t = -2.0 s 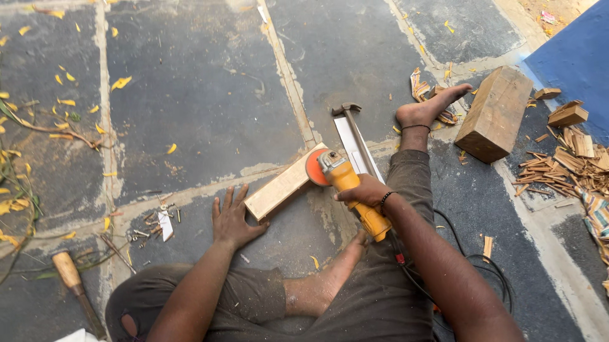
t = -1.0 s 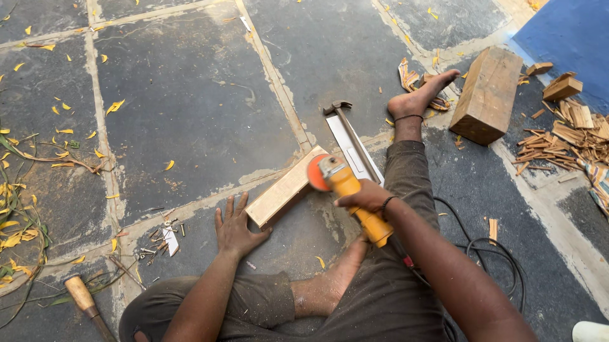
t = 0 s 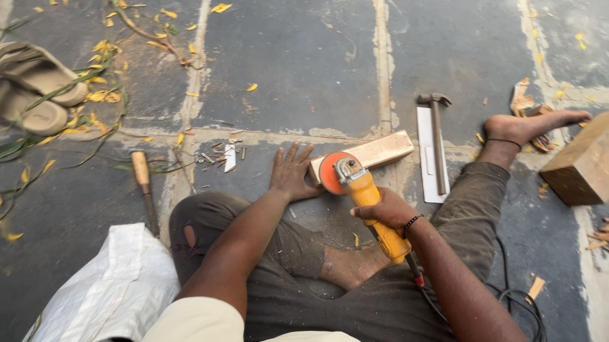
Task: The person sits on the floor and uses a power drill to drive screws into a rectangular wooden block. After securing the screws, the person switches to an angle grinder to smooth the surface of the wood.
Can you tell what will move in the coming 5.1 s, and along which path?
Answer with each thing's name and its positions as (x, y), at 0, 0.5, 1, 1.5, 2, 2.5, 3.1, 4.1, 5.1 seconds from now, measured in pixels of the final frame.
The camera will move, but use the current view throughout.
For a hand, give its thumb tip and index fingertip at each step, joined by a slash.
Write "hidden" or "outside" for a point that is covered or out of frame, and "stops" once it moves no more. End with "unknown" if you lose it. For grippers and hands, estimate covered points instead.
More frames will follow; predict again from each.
yellow angle grinder with orange disc: (367, 199) (449, 178) (472, 187) (472, 196) (458, 188) (506, 195) (468, 181) (473, 175) (466, 173)
long rectangular wooden block: (364, 159) (363, 158) (385, 145) (375, 157) (354, 145) (377, 143) (379, 148) stops
left hand: (325, 195)/(317, 157) (326, 197)/(319, 157) (356, 176)/(370, 152) (391, 162)/(407, 138) (353, 163)/(337, 125) (377, 168)/(357, 132) (388, 165)/(366, 137) (391, 168)/(371, 134) (392, 168)/(372, 135)
right hand: (353, 214)/(362, 205) (432, 177)/(436, 177) (473, 186)/(459, 181) (471, 193)/(457, 189) (458, 188)/(444, 183) (493, 199)/(483, 190) (449, 194)/(452, 186) (454, 185)/(457, 174) (445, 184)/(450, 178)

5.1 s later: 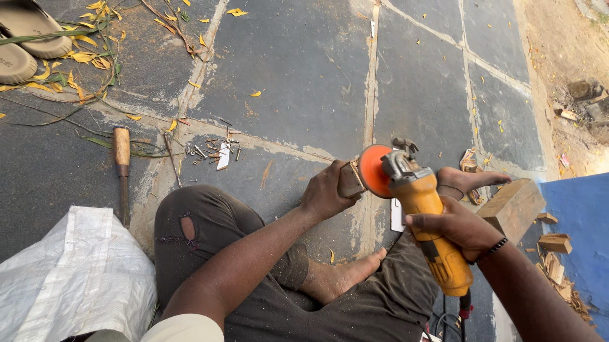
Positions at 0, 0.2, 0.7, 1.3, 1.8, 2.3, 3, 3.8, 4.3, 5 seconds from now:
yellow angle grinder with orange disc: (425, 214) (430, 223) (456, 228) (457, 250) (446, 249) (440, 233) (418, 221) (457, 231) (403, 262) (393, 259)
long rectangular wooden block: (354, 178) (355, 176) (366, 177) (364, 178) (364, 178) (359, 177) (346, 182) (365, 178) (359, 171) (336, 168)
left hand: (358, 198)/(347, 164) (357, 196)/(346, 163) (362, 200)/(350, 165) (359, 202)/(348, 165) (359, 201)/(348, 164) (358, 200)/(347, 163) (359, 202)/(351, 169) (359, 202)/(353, 157) (363, 188)/(377, 174) (337, 155)/(328, 111)
right hand: (408, 220)/(409, 216) (410, 229)/(412, 221) (441, 228)/(441, 225) (444, 256)/(442, 246) (429, 254)/(430, 242) (424, 242)/(425, 228) (405, 230)/(407, 219) (444, 231)/(439, 227) (411, 266)/(390, 248) (401, 260)/(380, 245)

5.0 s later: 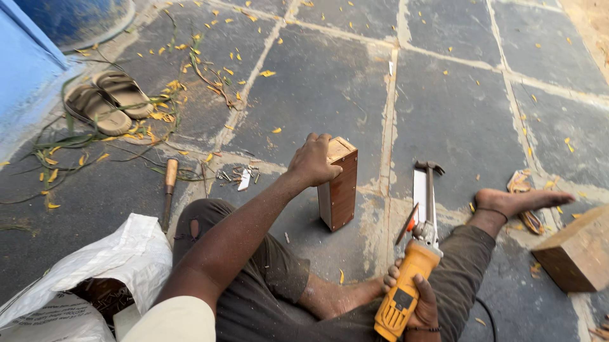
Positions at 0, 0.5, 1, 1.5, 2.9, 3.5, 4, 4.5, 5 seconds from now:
yellow angle grinder with orange disc: (411, 277) (404, 279) (391, 264) (352, 223) (343, 228) (391, 232) (375, 224) (345, 232) (407, 225)
long rectangular wooden block: (338, 184) (338, 190) (339, 191) (344, 193) (349, 195) (343, 196) (340, 197) (350, 194) (343, 199)
left hand: (336, 172)/(326, 137) (304, 205)/(297, 167) (306, 219)/(293, 188) (314, 222)/(301, 191) (315, 223)/(306, 192) (311, 222)/(302, 186) (311, 223)/(302, 187) (317, 221)/(308, 187) (310, 224)/(304, 188)
right hand: (418, 277)/(398, 263) (409, 279)/(390, 266) (388, 260)/(379, 256) (336, 229)/(346, 226) (327, 235)/(338, 232) (375, 230)/(384, 232) (359, 224)/(366, 224) (331, 239)/(341, 234) (390, 222)/(397, 226)

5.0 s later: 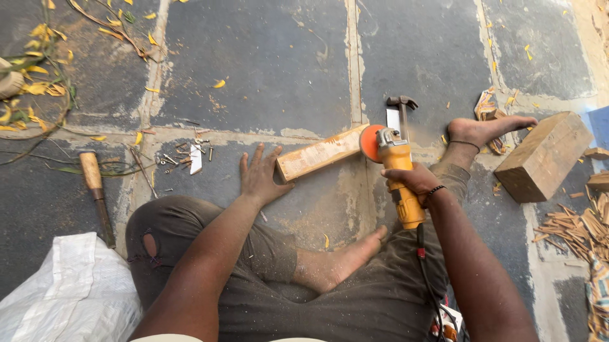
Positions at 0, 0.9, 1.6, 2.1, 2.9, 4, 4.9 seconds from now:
yellow angle grinder with orange disc: (400, 175) (372, 176) (334, 190) (393, 166) (345, 183) (438, 195) (427, 196)
long rectangular wooden block: (324, 154) (322, 153) (325, 144) (318, 149) (330, 146) (341, 151) (344, 150)
left hand: (293, 188)/(277, 147) (294, 187)/(276, 147) (293, 180)/(272, 141) (290, 184)/(273, 140) (295, 182)/(278, 140) (351, 167)/(367, 147) (347, 166)/(328, 130)
right hand: (382, 174)/(388, 176) (354, 181)/(361, 177) (319, 200)/(326, 191) (375, 166)/(380, 167) (331, 192)/(338, 184) (438, 192)/(427, 189) (427, 192)/(414, 190)

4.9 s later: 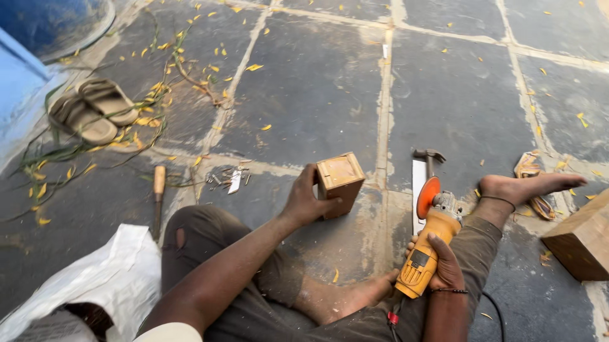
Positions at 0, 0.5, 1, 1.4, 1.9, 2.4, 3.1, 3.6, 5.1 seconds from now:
yellow angle grinder with orange disc: (431, 242) (430, 238) (419, 228) (414, 231) (436, 233) (419, 231) (434, 230) (429, 226) (457, 277)
long rectangular wooden block: (339, 185) (339, 182) (344, 181) (344, 182) (352, 182) (349, 186) (353, 181) (356, 185) (346, 180)
left hand: (340, 199)/(325, 167) (340, 203)/(326, 169) (349, 202)/(338, 168) (353, 202)/(341, 168) (354, 204)/(343, 170) (359, 205)/(348, 171) (356, 204)/(345, 168) (359, 207)/(348, 172) (352, 204)/(337, 161)
right hand: (430, 237)/(419, 235) (423, 234)/(418, 230) (399, 236)/(406, 230) (392, 237)/(402, 232) (416, 234)/(426, 232) (401, 240)/(411, 232) (415, 234)/(424, 231) (409, 232)/(417, 224) (451, 278)/(444, 266)

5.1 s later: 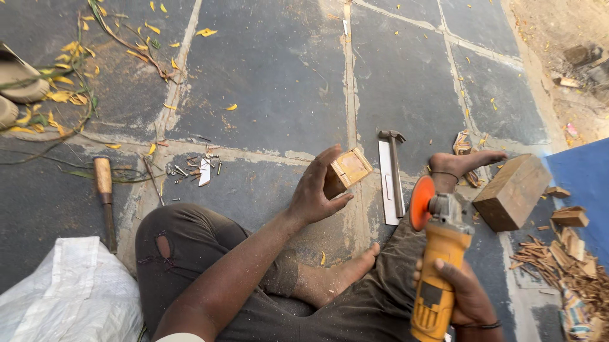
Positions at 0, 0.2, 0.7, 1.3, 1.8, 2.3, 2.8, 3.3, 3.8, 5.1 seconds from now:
yellow angle grinder with orange disc: (441, 261) (416, 262) (390, 255) (393, 251) (445, 235) (422, 224) (431, 228) (447, 219) (426, 228) (421, 225)
long rectangular wooden block: (346, 173) (345, 174) (338, 183) (332, 182) (350, 175) (346, 185) (349, 184) (357, 184) (350, 189) (350, 188)
left hand: (349, 197)/(339, 153) (346, 199)/(348, 164) (343, 195)/(334, 149) (343, 201)/(326, 140) (354, 196)/(338, 162) (362, 198)/(342, 171) (363, 198)/(344, 171) (366, 199)/(347, 171) stops
right hand: (438, 263)/(426, 252) (415, 262)/(401, 252) (392, 254)/(375, 243) (395, 252)/(379, 242) (435, 239)/(426, 230) (407, 226)/(409, 222) (417, 234)/(418, 227) (433, 219)/(434, 217) (413, 233)/(414, 225) (410, 228)/(411, 219)

